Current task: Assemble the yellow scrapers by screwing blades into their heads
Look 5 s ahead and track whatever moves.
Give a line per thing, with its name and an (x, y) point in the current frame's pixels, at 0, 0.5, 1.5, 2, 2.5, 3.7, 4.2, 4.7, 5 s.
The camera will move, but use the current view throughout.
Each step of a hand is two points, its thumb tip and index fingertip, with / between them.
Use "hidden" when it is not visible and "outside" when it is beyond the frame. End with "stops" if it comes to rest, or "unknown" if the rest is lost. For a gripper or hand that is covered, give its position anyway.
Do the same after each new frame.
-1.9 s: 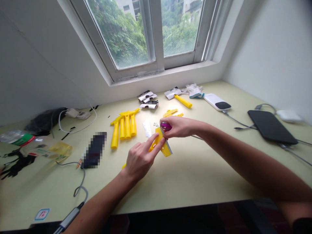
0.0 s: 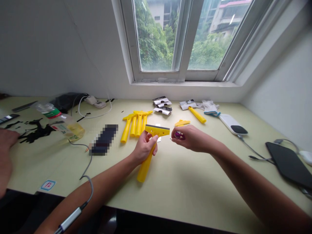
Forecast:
yellow scraper with metal blade: (151, 150) (151, 152) (153, 156) (155, 160) (155, 162) (154, 158) stops
screwdriver with clear purple handle: (187, 137) (186, 139) (238, 131) (227, 135) (217, 140) (222, 128) (223, 141) (200, 119) (201, 114)
small metal screw: (171, 138) (167, 135) (169, 139) (169, 142) (171, 147) (169, 142) (170, 145) stops
left hand: (160, 135)/(158, 131) (162, 139)/(160, 133) (164, 140)/(162, 136) (167, 145)/(167, 141) (169, 147)/(169, 143) (167, 143)/(165, 140) (167, 144)/(166, 140) stops
right hand: (174, 140)/(175, 141) (171, 138)/(170, 139) (224, 120)/(234, 134) unknown

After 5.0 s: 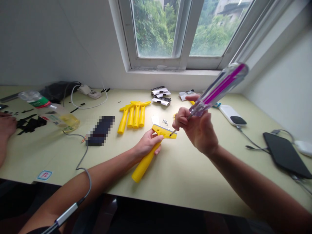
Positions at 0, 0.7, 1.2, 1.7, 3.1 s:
yellow scraper with metal blade: (152, 150) (149, 147) (147, 144) stops
screwdriver with clear purple handle: (205, 102) (206, 109) (204, 111) (201, 109) (198, 110)
small metal screw: (170, 136) (160, 131) (153, 126) (153, 125) (155, 124)
left hand: (166, 136)/(165, 133) (160, 131)/(158, 128) (154, 128)/(151, 127) stops
right hand: (202, 113)/(180, 102) (208, 108)/(232, 75) (215, 110)/(212, 94) (211, 111)/(210, 90) (204, 113)/(204, 89)

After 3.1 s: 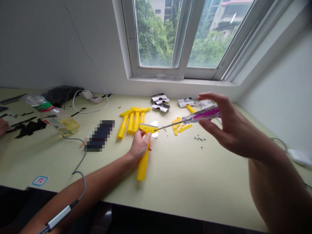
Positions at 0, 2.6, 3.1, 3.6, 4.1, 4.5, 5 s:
yellow scraper with metal blade: (145, 151) (149, 149) (148, 146) (150, 146) (152, 147) (152, 149) (152, 151)
screwdriver with clear purple handle: (195, 118) hidden hidden (188, 159) stops
left hand: (153, 132)/(150, 131) (148, 130)/(151, 131) (153, 130)/(148, 129) (158, 134)/(151, 131) (160, 136)/(158, 130) stops
right hand: (200, 121)/(199, 100) (198, 211)/(183, 205) (169, 152)/(170, 153) (169, 136)/(169, 138) (172, 140)/(169, 140) (172, 128)/(173, 127) (165, 135)/(164, 137)

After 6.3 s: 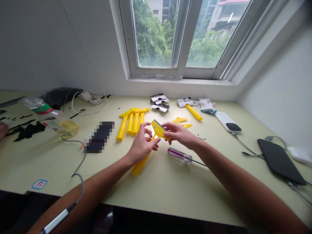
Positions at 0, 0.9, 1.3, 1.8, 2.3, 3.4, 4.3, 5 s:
left hand: (161, 138)/(153, 125) (163, 143)/(167, 137) (159, 135)/(160, 126) (157, 131)/(155, 123) (159, 133)/(157, 129) (158, 135)/(157, 130) (159, 135)/(158, 132) (161, 136)/(159, 133)
right hand: (163, 134)/(160, 129) (199, 134)/(196, 136) (199, 131)/(197, 134) (161, 125)/(159, 127) (161, 128)/(159, 129) (161, 127)/(160, 129) (162, 128)/(161, 131) (163, 129)/(161, 131)

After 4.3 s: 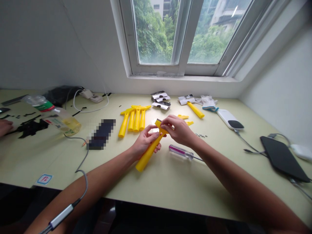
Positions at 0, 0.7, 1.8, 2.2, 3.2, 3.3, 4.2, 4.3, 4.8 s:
screwdriver with clear purple handle: (190, 155) (190, 155) (187, 155) (197, 145) (180, 113) (184, 109) (213, 135) (213, 134) (215, 132)
right hand: (163, 125)/(162, 128) (164, 126)/(162, 128) (174, 151)/(181, 146) (185, 142)/(192, 142) (184, 128)/(186, 136) (187, 121)/(189, 131) (174, 127)/(164, 123) (174, 129)/(165, 128) (176, 127)/(166, 126)

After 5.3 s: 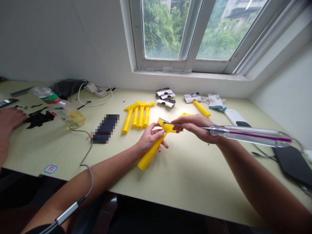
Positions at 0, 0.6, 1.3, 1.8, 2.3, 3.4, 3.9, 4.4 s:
screwdriver with clear purple handle: (229, 132) (230, 136) (222, 93) (236, 96) (235, 104) (213, 119) (203, 109) hidden
small metal screw: (163, 124) (162, 127) (165, 130) (167, 132) (166, 133) (166, 133) (162, 128) hidden
left hand: (167, 131)/(163, 127) (165, 127)/(163, 128) (165, 128)/(163, 128) (169, 135)/(165, 133) (169, 133)/(165, 132) (168, 132)/(165, 133) (165, 129)/(160, 131) (162, 126)/(157, 128)
right hand: (182, 126)/(172, 125) (180, 130)/(171, 128) (232, 85)/(223, 76) (226, 108)/(222, 95) (214, 108)/(226, 96) (199, 129)/(201, 116) (211, 117)/(226, 86) unknown

